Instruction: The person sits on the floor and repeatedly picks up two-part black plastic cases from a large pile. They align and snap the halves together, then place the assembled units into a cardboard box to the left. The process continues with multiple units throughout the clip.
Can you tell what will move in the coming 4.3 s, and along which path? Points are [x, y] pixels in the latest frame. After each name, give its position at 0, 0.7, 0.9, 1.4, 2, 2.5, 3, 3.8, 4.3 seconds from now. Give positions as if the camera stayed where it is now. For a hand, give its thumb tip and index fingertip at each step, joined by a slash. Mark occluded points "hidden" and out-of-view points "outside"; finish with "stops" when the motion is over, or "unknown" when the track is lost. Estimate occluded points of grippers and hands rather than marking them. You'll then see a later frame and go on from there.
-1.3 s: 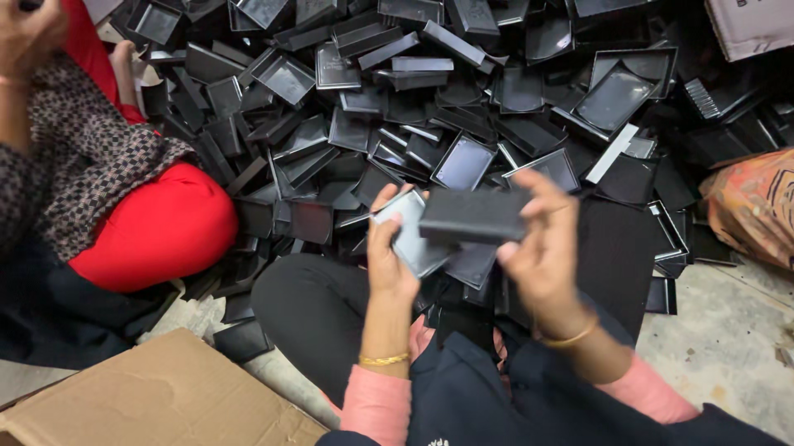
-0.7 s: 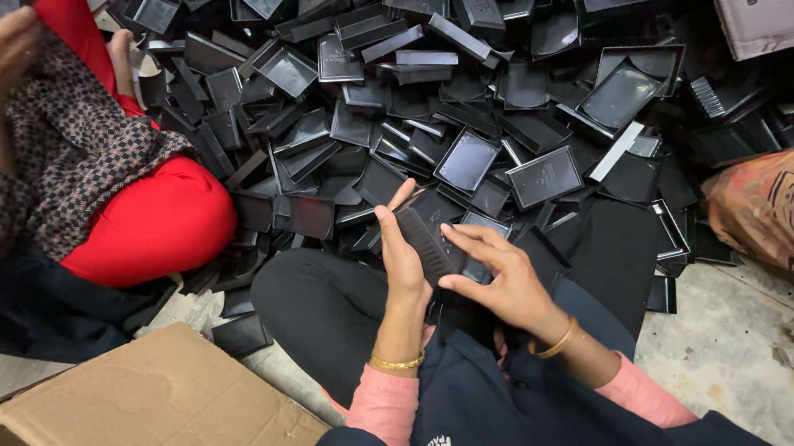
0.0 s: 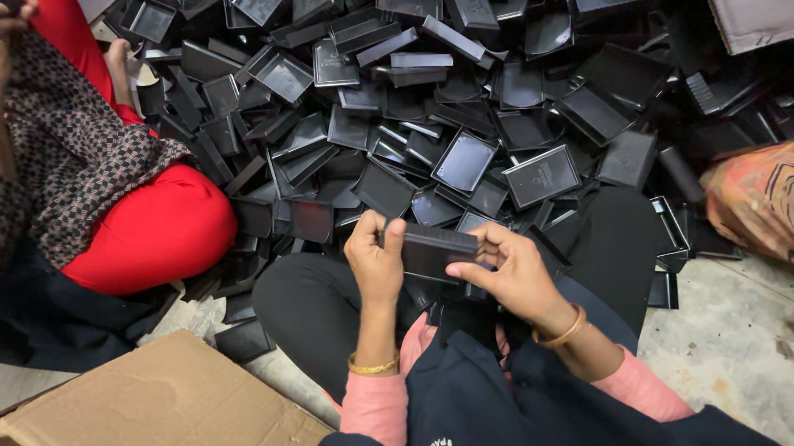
black plastic case tray half: [385, 190] [397, 203] [399, 206] [326, 152] [321, 161] [312, 164] [321, 157] [435, 228] [454, 246]
black ribbed case lid: hidden hidden hidden hidden hidden hidden outside [498, 221] [500, 254]
left hand: [407, 221]/[390, 237] [404, 194]/[419, 178] [392, 187]/[403, 177] [315, 166]/[301, 122] [276, 166]/[288, 130] [266, 170]/[280, 129] [265, 157]/[294, 125] [390, 197]/[436, 175] [418, 211]/[451, 184]
right hand: [454, 269]/[455, 241] [464, 117]/[457, 98] outside [443, 57]/[422, 42] outside [442, 108]/[437, 89] [513, 28]/outside [517, 204]/[532, 182] [478, 261]/[495, 186]

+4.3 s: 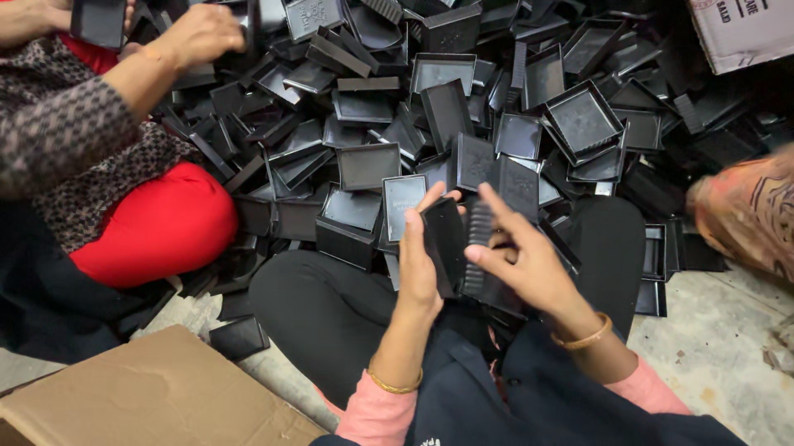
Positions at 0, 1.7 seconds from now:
black plastic case tray half: [443, 245] [224, 315]
black ribbed case lid: [486, 251] [231, 311]
left hand: [408, 210]/[442, 186] [226, 261]/[222, 247]
right hand: [466, 259]/[484, 188] [495, 230]/[488, 191]

